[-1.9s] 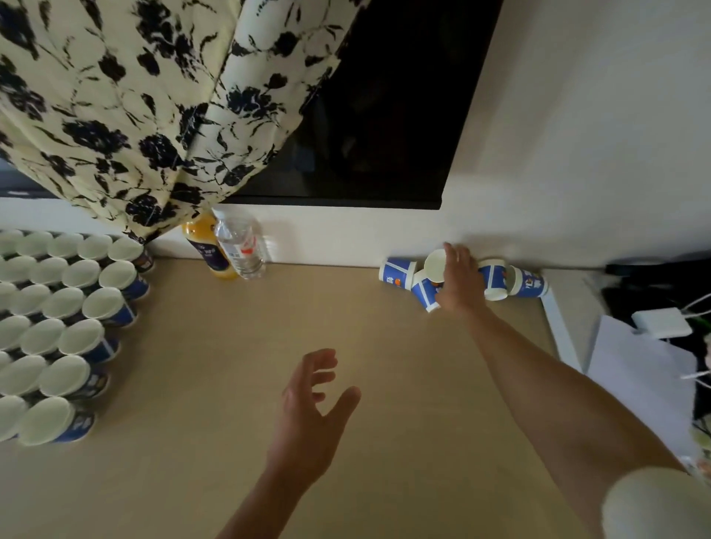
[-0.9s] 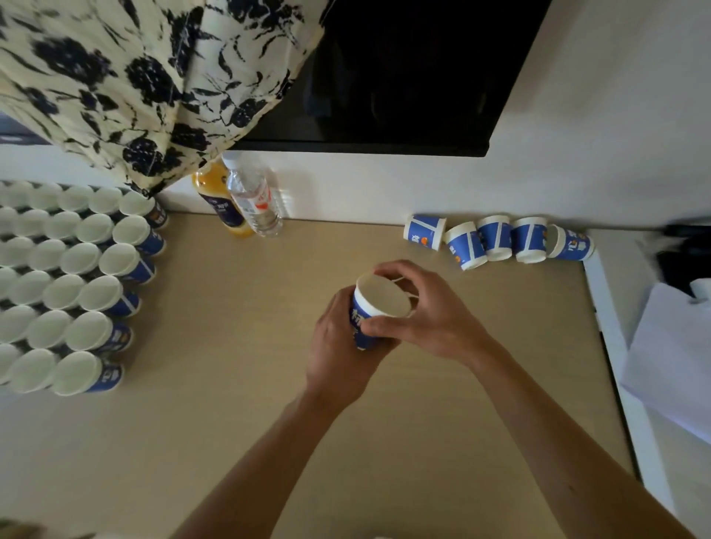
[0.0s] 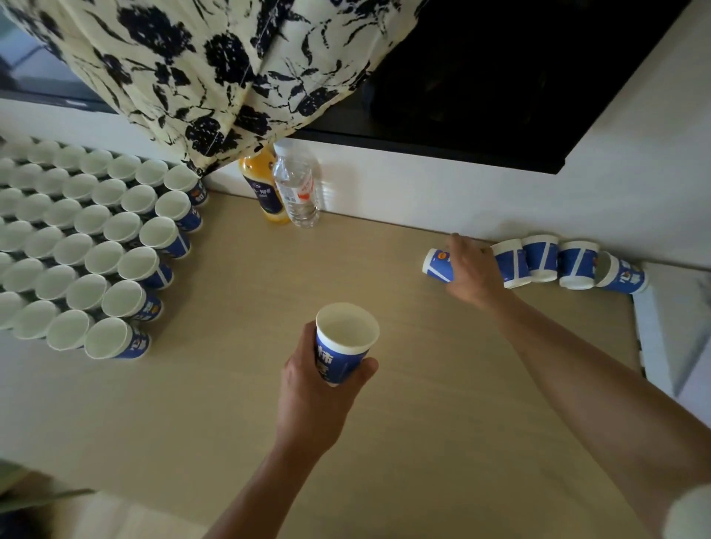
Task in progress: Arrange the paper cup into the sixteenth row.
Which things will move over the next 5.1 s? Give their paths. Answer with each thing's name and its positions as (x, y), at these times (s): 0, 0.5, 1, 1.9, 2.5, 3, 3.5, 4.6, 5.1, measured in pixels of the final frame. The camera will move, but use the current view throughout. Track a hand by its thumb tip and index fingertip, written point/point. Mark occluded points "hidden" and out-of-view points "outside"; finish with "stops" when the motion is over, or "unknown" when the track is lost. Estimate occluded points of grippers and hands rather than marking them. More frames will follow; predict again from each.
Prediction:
blue and white paper cup: (343, 341) (241, 375) outside outside outside outside outside stops
blue and white paper cup: (440, 264) (382, 316) (146, 414) outside outside outside outside outside outside
left hand: (373, 366)/(346, 333) (281, 389)/(251, 363) (40, 480)/(35, 441) outside outside outside outside outside outside
right hand: (456, 282)/(454, 252) (377, 329)/(397, 296) (139, 436)/(178, 361) outside outside outside outside outside outside

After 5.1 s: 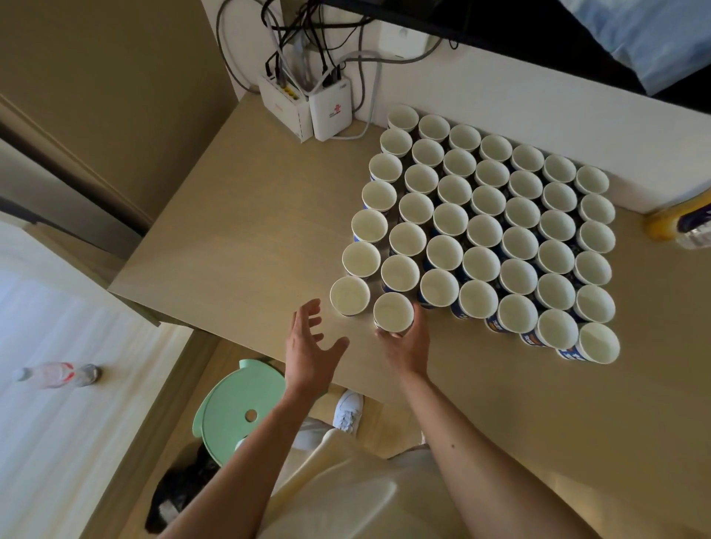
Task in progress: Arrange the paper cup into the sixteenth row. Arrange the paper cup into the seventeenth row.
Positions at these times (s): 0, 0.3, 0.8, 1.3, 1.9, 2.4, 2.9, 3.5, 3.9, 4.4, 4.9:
left hand: (348, 339)/(319, 302) (347, 345)/(319, 309) (415, 327)/(398, 291) (671, 431)/(646, 382) outside outside outside outside outside outside outside
right hand: (377, 330)/(404, 302) (378, 331)/(408, 303) (449, 357)/(483, 341) (670, 422)/outside outside outside outside outside outside outside outside

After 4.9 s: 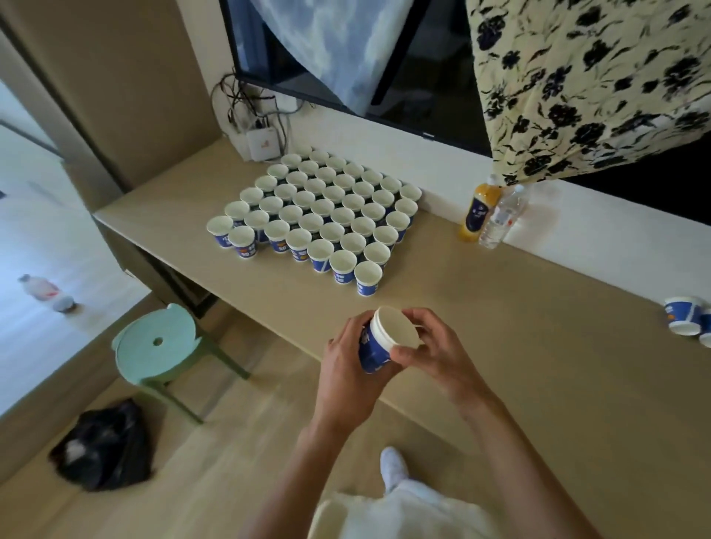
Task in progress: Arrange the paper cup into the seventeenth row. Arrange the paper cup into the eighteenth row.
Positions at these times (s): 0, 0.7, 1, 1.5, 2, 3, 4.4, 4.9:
blue and white paper cup: (394, 330) (312, 247) (282, 243) (258, 248) (264, 250) (267, 244) stops
blue and white paper cup: (377, 346) (250, 247) (234, 218) (216, 191) (202, 185) (253, 204) hidden (263, 228)
left hand: (410, 359)/(384, 317) (270, 264)/(248, 239) (252, 237)/(232, 210) (230, 213)/(222, 189) (217, 209)/(211, 186) (248, 227)/(263, 205) (317, 215)/(329, 197) (433, 252)/(442, 224)
right hand: (392, 349)/(396, 316) (301, 258)/(316, 240) (272, 253)/(292, 240) (243, 252)/(270, 250) (255, 260)/(276, 249) (251, 231)/(280, 225) (345, 261)/(375, 255) (459, 279)/(504, 272)

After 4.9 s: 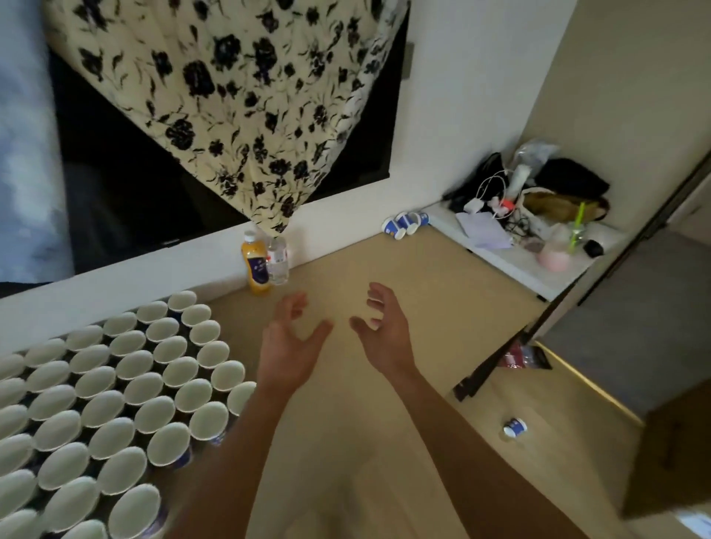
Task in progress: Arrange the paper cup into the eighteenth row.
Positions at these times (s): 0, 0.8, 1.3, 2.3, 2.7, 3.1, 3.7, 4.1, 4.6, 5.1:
blue and white paper cup: (393, 228) (393, 228) (393, 228) (393, 228) (391, 226) (387, 230) (415, 228) (420, 220) (419, 235) (414, 241)
blue and white paper cup: (408, 223) (408, 223) (408, 223) (408, 223) (408, 223) (408, 223) (408, 223) (408, 223) (403, 218) (394, 228)
left hand: (330, 320)/(308, 297) (444, 240)/(428, 225) (449, 225)/(436, 213) (436, 228)/(423, 222) (432, 243)/(420, 238) (428, 245)/(418, 239) (430, 230)/(413, 232) (434, 220)/(419, 212) (434, 233)/(418, 227) (431, 239)/(412, 234)
right hand: (352, 318)/(370, 287) (451, 246)/(462, 227) (454, 232)/(460, 217) (407, 229)/(405, 225) (391, 229)/(395, 221) (391, 235)/(395, 227) (425, 232)/(422, 222) (436, 229)/(426, 212) (400, 228)/(402, 217) (395, 234)/(399, 222)

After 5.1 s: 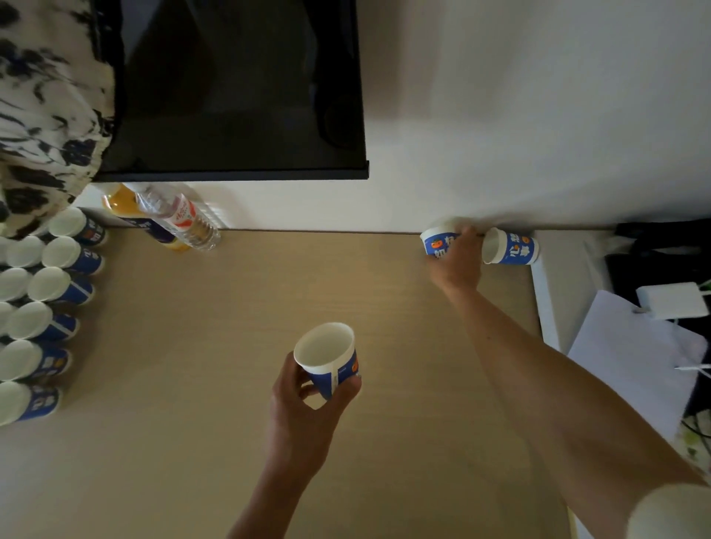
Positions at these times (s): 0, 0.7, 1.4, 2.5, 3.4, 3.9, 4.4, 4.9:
blue and white paper cup: (329, 359) (205, 462) outside outside outside outside outside outside
blue and white paper cup: (440, 242) (318, 373) outside outside outside stops
left hand: (359, 385)/(329, 346) (247, 478)/(204, 446) outside outside outside outside outside outside
right hand: (429, 256)/(462, 235) (303, 406)/(323, 358) outside outside outside outside outside outside

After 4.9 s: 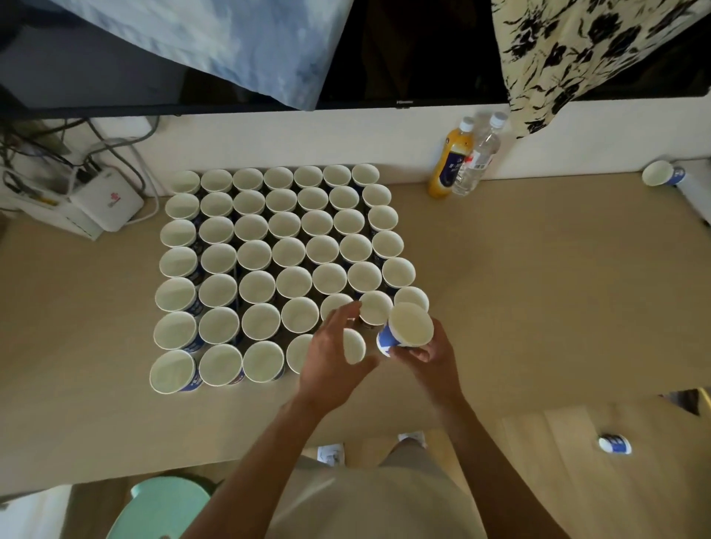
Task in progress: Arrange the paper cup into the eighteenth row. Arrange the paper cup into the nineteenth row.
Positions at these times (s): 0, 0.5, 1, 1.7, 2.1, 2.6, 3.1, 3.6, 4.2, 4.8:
blue and white paper cup: (405, 329) (388, 347) stops
blue and white paper cup: (663, 173) (663, 173) (663, 173) (663, 173) (663, 173) (663, 173) (663, 173) (662, 175) (636, 186) (656, 216)
left hand: (380, 358)/(360, 306) (351, 356)/(331, 312) (354, 359)/(333, 317) (521, 343)/(507, 310) (693, 359)/(678, 323) outside outside outside outside outside/(699, 253)
right hand: (389, 352)/(407, 322) (375, 369)/(393, 342) (379, 371)/(391, 337) (536, 339)/(563, 319) outside outside outside (690, 188)/(691, 165) (659, 196)/(660, 172) (701, 232)/(703, 197)

